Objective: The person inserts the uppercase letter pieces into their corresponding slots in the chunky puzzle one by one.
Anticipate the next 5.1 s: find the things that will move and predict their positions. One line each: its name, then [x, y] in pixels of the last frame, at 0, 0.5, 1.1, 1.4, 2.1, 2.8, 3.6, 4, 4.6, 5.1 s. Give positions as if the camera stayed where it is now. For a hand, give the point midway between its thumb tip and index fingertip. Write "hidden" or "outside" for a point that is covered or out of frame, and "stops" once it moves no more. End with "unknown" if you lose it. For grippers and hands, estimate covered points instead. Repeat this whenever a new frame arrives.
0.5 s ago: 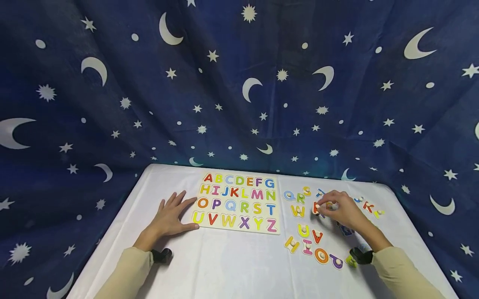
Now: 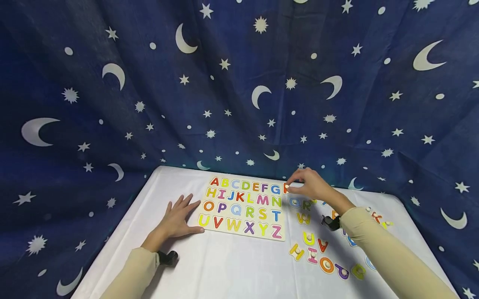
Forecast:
red letter A piece: [286, 188] [271, 181] [230, 181] [216, 182] stops
right hand: [289, 189] [274, 182] [232, 183] [218, 182] [216, 184] [215, 183] [234, 187] [268, 192] [338, 191] [378, 197]

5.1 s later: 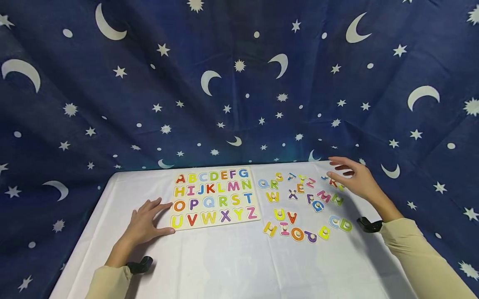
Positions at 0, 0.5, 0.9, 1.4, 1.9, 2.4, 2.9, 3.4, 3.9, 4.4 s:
yellow letter B piece: [324, 233] [324, 233] [324, 233] [325, 232] [321, 224] [263, 174] [213, 171] [192, 178] stops
right hand: [331, 167] [334, 177] [327, 218] [327, 232] [323, 223] [266, 174] [215, 171] [195, 177] [191, 180] [190, 179]

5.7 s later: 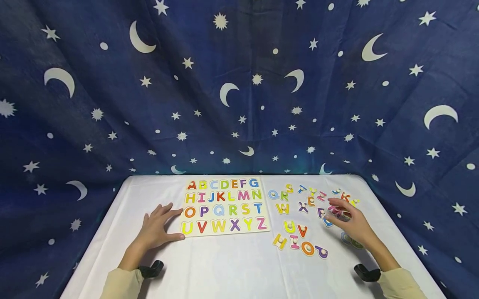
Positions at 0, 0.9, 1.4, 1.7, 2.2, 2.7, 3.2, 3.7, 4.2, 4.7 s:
light blue letter C piece: [345, 237] [345, 237] [346, 236] [346, 237] [338, 221] [287, 190] [239, 182] [216, 184] stops
right hand: [329, 209] [348, 237] [350, 238] [350, 238] [342, 222] [290, 189] [241, 182] [219, 183] [214, 186] [214, 186]

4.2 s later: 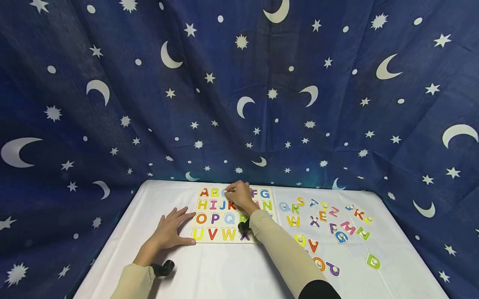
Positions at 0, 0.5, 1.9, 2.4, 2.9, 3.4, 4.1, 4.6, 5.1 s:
right hand: [226, 194] [227, 193] [225, 193] [248, 192] [318, 204] [366, 243] [374, 261] stops

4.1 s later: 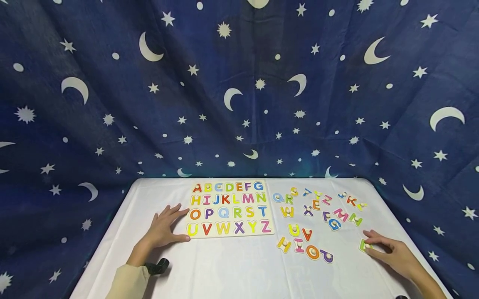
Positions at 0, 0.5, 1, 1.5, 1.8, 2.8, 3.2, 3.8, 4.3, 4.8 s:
green letter D piece: [365, 246] [365, 246] [364, 244] [330, 207] [304, 192] [242, 181] [230, 185] stops
right hand: [366, 247] [368, 247] [368, 245] [334, 210] [308, 192] [244, 182] [231, 185] [230, 188] [230, 188] [235, 183]

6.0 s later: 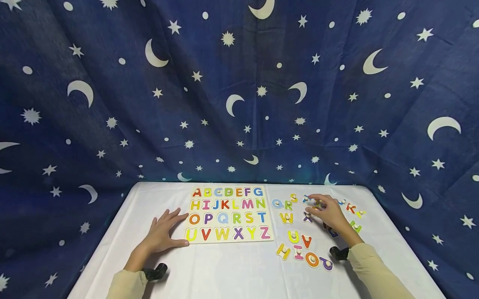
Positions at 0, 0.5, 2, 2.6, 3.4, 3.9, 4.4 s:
orange letter E piece: hidden [316, 211] [286, 194] [249, 190] [239, 192] stops
right hand: [309, 203] [318, 212] [288, 194] [251, 190] [240, 193] stops

